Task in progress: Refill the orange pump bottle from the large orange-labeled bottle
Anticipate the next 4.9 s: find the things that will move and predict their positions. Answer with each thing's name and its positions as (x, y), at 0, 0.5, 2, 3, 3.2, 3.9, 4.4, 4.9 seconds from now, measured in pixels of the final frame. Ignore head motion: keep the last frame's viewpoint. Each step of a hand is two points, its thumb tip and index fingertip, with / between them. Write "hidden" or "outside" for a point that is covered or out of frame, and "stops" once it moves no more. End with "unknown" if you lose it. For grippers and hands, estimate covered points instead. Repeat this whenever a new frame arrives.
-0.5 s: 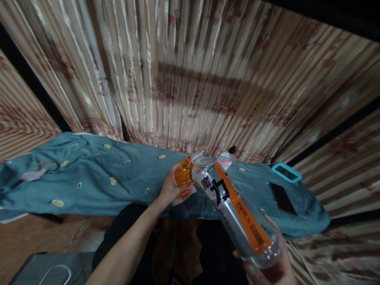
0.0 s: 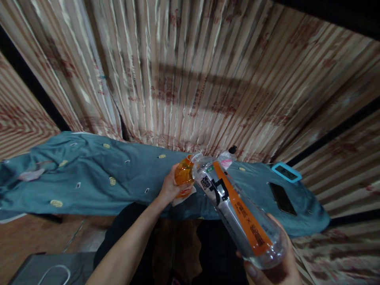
left hand: (191, 184)/(183, 165) (191, 184)/(182, 166) (192, 184)/(182, 166) (193, 181)/(183, 165) (193, 183)/(182, 165) (190, 179)/(183, 165) (189, 177)/(183, 165) (188, 176)/(183, 165)

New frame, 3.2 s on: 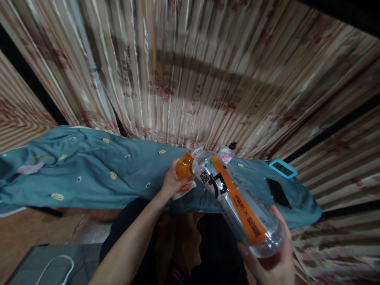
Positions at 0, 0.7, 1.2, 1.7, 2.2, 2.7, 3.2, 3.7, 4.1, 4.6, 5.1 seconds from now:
left hand: (193, 178)/(183, 160) (191, 173)/(183, 160) (190, 172)/(183, 160) (188, 171)/(184, 160) (190, 172)/(183, 160) (191, 173)/(183, 160) (191, 173)/(184, 160) (192, 175)/(184, 161) stops
right hand: (239, 233)/(273, 209) (238, 234)/(271, 207) (240, 230)/(272, 206) (237, 235)/(270, 207) (239, 236)/(271, 207) (239, 236)/(272, 206) (238, 235)/(271, 206) (239, 236)/(270, 207) (240, 232)/(270, 207) (242, 236)/(269, 208) (253, 240)/(268, 210)

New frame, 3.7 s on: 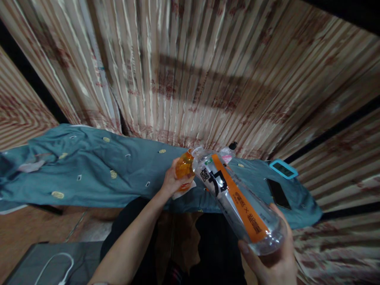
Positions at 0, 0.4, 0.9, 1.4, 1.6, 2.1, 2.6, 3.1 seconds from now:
right hand: (238, 235)/(270, 207) (239, 231)/(270, 207) (241, 236)/(269, 208) (252, 240)/(268, 210) (249, 243)/(260, 212) (242, 247)/(256, 213) (236, 244)/(257, 211) (235, 243)/(256, 211)

